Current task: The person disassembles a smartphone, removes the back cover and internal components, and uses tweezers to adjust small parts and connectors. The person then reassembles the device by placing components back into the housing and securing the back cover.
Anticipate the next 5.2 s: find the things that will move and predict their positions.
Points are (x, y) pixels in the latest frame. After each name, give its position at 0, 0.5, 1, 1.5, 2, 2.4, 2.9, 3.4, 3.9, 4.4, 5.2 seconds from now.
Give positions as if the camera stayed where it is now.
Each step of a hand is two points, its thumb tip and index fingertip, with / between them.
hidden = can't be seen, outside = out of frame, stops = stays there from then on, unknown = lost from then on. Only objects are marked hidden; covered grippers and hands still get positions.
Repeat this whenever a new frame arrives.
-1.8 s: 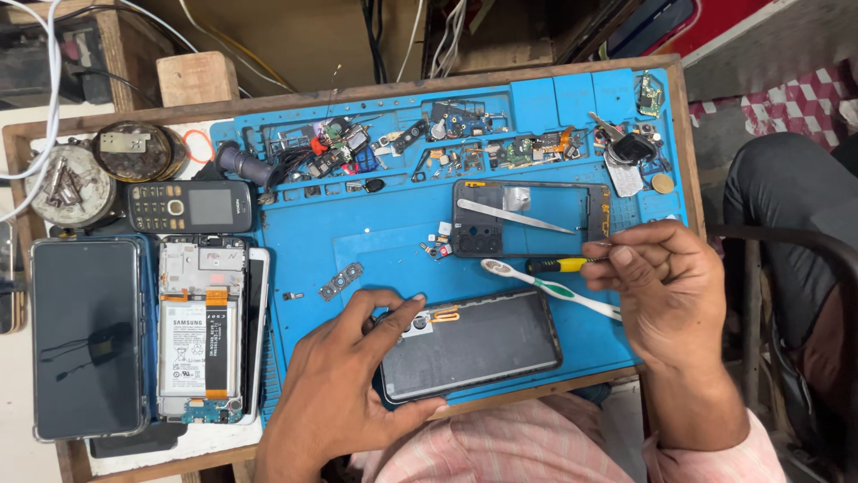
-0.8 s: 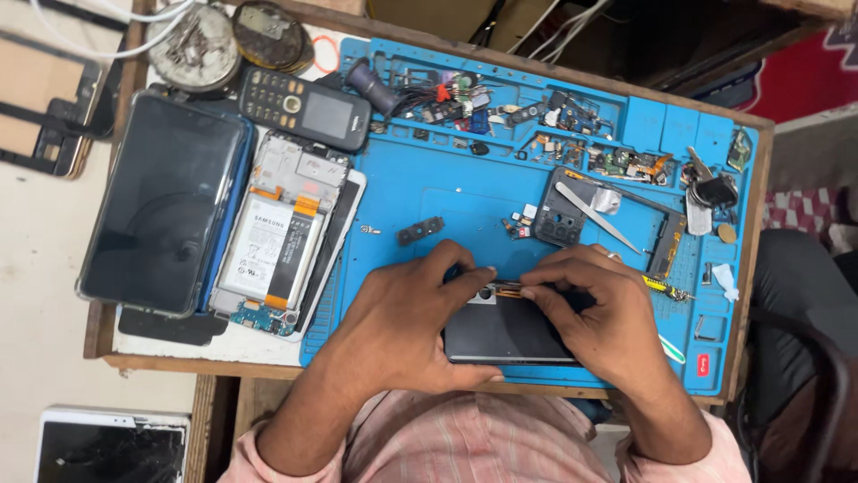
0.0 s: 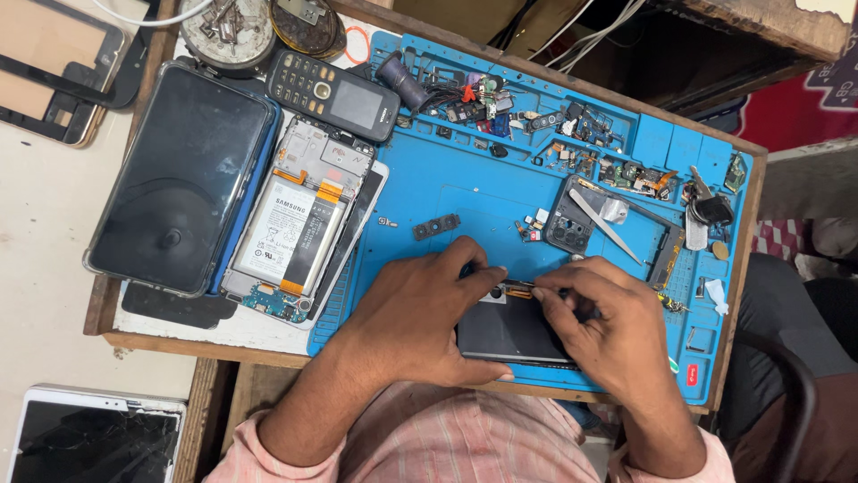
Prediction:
black phone back cover: (526, 327) (525, 327) (525, 325) (523, 319) (536, 322) (547, 330) (549, 332) (604, 342) (643, 330) stops
thin side button strip: (521, 283) (517, 281) (518, 280) hidden hidden hidden hidden (575, 285) (603, 269) (605, 262) hidden
left hand: (498, 380)/(497, 275) (498, 380)/(497, 275) (498, 380)/(501, 277) (502, 377)/(508, 287) (513, 376)/(520, 287) (520, 380)/(532, 286) (521, 382)/(534, 289) (572, 411)/(574, 275) (608, 371)/(586, 251) (606, 373)/(581, 246) (608, 378)/(580, 221)
right hand: (542, 297)/(541, 281) (533, 294)/(538, 279) (531, 290)/(534, 280) (536, 290)/(535, 277) (564, 289)/(559, 271) (557, 292)/(556, 277) (556, 299)/(555, 283) (597, 298)/(592, 279) (633, 286)/(623, 271) (648, 279)/(621, 257) (620, 263)/(608, 249)

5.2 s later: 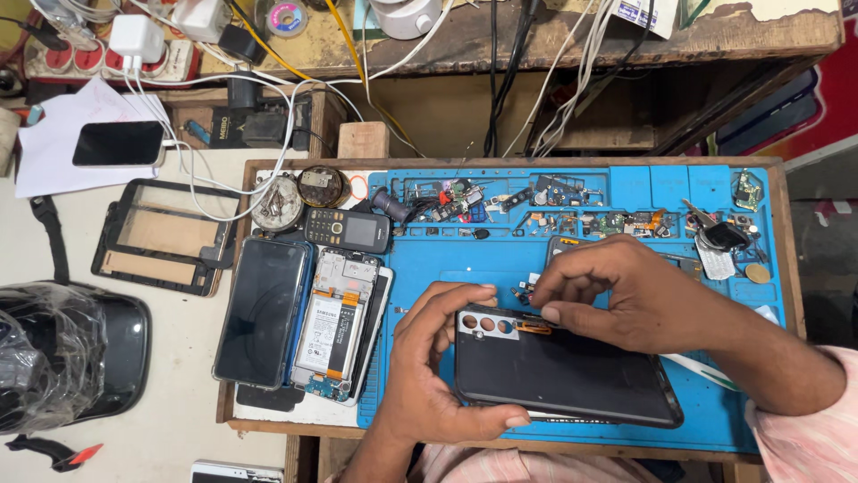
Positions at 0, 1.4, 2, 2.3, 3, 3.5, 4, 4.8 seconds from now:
black phone back cover: (563, 370) (559, 364) (559, 363) (558, 365) (541, 364) (526, 348) (515, 341) (511, 353)
left hand: (520, 415)/(489, 292) (524, 412)/(496, 291) (524, 416)/(497, 296) (528, 421)/(499, 303) (506, 427)/(487, 324) (498, 376)/(473, 297) (507, 339)/(495, 323) (499, 357)/(491, 341)
right hand: (547, 315)/(538, 305) (534, 308)/(526, 308) (541, 313)/(528, 311) (540, 319)/(532, 314) (550, 328)/(536, 305) (541, 337)/(533, 309) (533, 343)/(530, 321) (538, 369)/(535, 344)

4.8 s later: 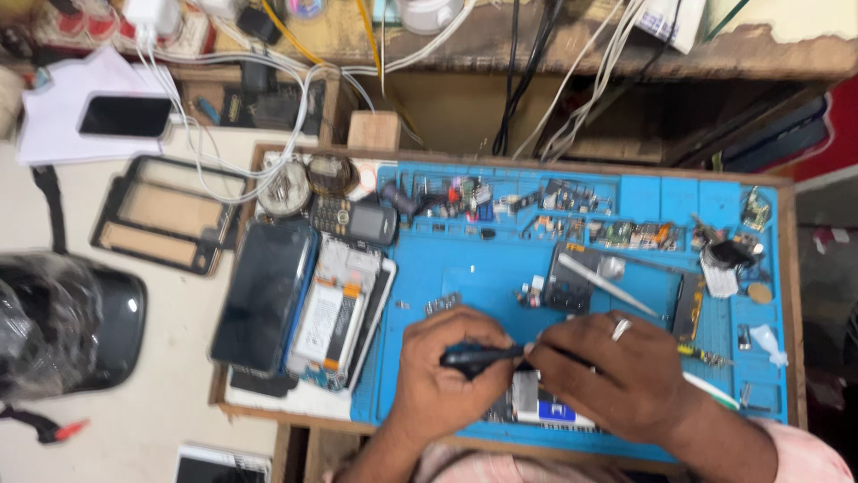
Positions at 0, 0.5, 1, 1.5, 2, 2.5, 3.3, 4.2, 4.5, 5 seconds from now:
black phone back cover: (516, 360) (497, 338) (541, 362) (542, 363) (544, 364) (546, 365) (520, 368) (532, 365) (532, 360) (529, 358)
left hand: (504, 363)/(497, 346) (502, 321)/(489, 310) (508, 338)/(512, 312) (513, 328)/(518, 316) (521, 325)/(520, 318) (521, 328)/(522, 308) (466, 372)/(490, 271) (526, 366)/(502, 270) (525, 356)/(501, 267) (509, 352)/(503, 267)
right hand: (543, 377)/(542, 352) (531, 343)/(542, 328) (566, 321)/(560, 307) (562, 322)/(558, 316) (561, 321)/(558, 311) (570, 324)/(566, 321) (562, 329)/(552, 331) (549, 321)/(543, 323) stops

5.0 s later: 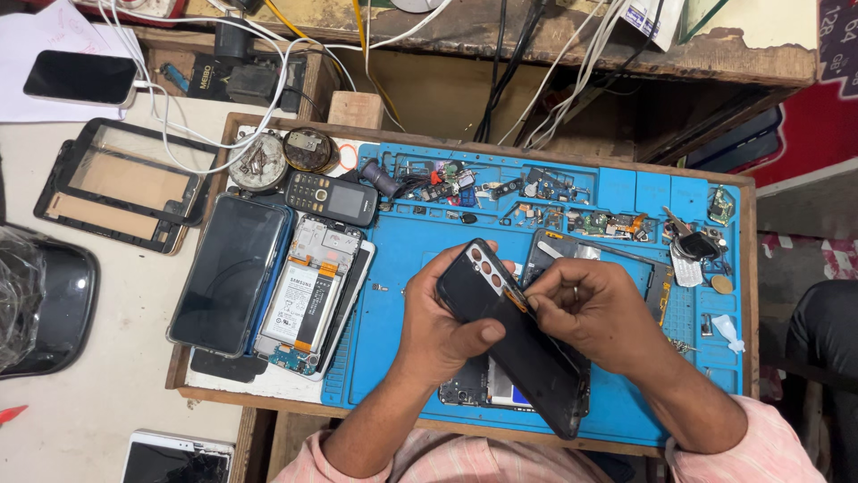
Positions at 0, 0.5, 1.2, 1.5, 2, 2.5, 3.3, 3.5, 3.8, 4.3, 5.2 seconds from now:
black phone back cover: (515, 338) (514, 335) (525, 335) (529, 340) (532, 335) (536, 336) (528, 333) (520, 327) (518, 325) (507, 313) (513, 316)
left hand: (498, 329)/(490, 250) (498, 325)/(494, 246) (526, 351)/(512, 256) (531, 357)/(515, 257) (542, 367)/(519, 257) (547, 385)/(526, 261) (521, 355)/(512, 256) (505, 323)/(507, 255) (497, 307)/(501, 254) (516, 297)/(512, 285) (525, 296)/(525, 280)
right hand: (530, 304)/(530, 306) (537, 298)/(530, 301) (538, 291)/(533, 293) (538, 296)/(539, 297) (552, 297)/(541, 290) (552, 303)/(556, 298) (556, 309)/(545, 287) (552, 312)/(542, 282) (551, 313)/(551, 281) (553, 302)/(549, 284) (551, 295)/(549, 280)

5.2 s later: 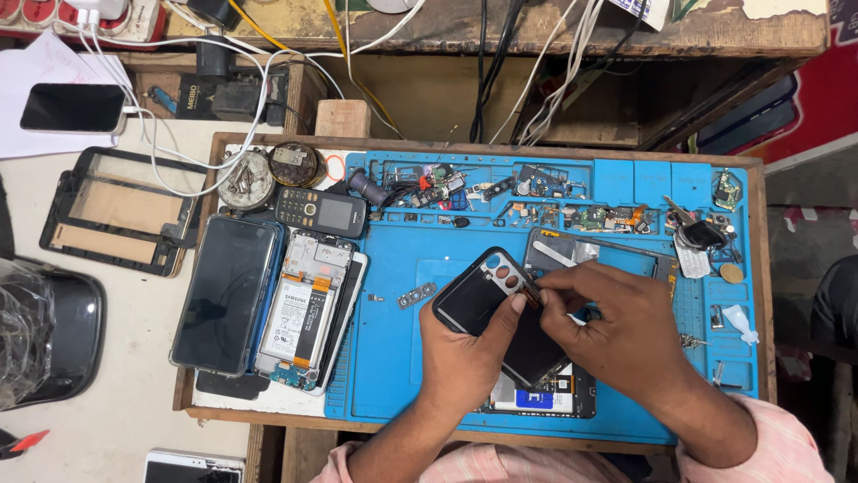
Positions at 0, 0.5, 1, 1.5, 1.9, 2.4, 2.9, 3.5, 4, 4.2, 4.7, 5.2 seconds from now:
black phone back cover: (507, 319) (504, 318) (504, 322) (508, 319) (530, 328) (529, 328) (526, 316) (524, 315) (512, 322) (489, 324) (470, 304) (461, 270)
left hand: (518, 298)/(518, 282) (515, 297)/(513, 280) (524, 304)/(522, 298) (527, 303)/(523, 296) (538, 336)/(535, 291) (596, 408)/(542, 279) (573, 402)/(515, 245) (583, 405)/(521, 242) (514, 308)/(515, 257) (469, 269)/(511, 262) (363, 243)/(470, 239) (456, 302)/(463, 241)
right hand: (545, 296)/(543, 281) (547, 297)/(542, 281) (544, 304)/(547, 294) (546, 300)/(545, 289) (557, 295)/(553, 284) (555, 289)/(549, 285) (546, 291)/(543, 275) (548, 290)/(547, 274) (555, 283)/(552, 263) (558, 286)/(553, 256) (523, 312)/(530, 286) (503, 306)/(514, 279)

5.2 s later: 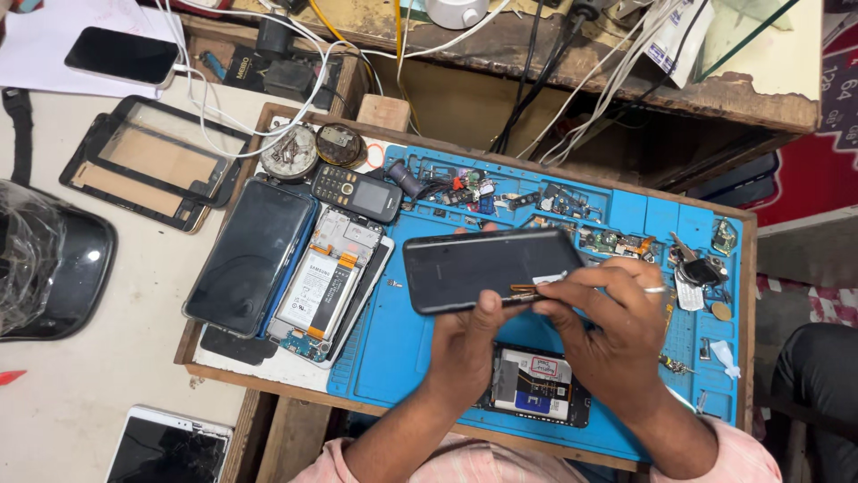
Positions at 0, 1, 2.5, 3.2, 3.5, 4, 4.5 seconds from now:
black phone back cover: (493, 270) (511, 283) (517, 287) (578, 349) (558, 341) (543, 329) (546, 327)
left hand: (489, 296)/(495, 246) (494, 273)/(472, 252) (525, 318)/(476, 247) (544, 409)/(514, 257) (549, 325)/(555, 292) (541, 320)/(545, 294) (549, 322)/(553, 312)
right hand: (530, 307)/(544, 283) (544, 300)/(539, 287) (567, 323)/(575, 291) (623, 280)/(618, 242) (593, 290)/(599, 247) (584, 309)/(585, 292) (577, 306)/(591, 285)

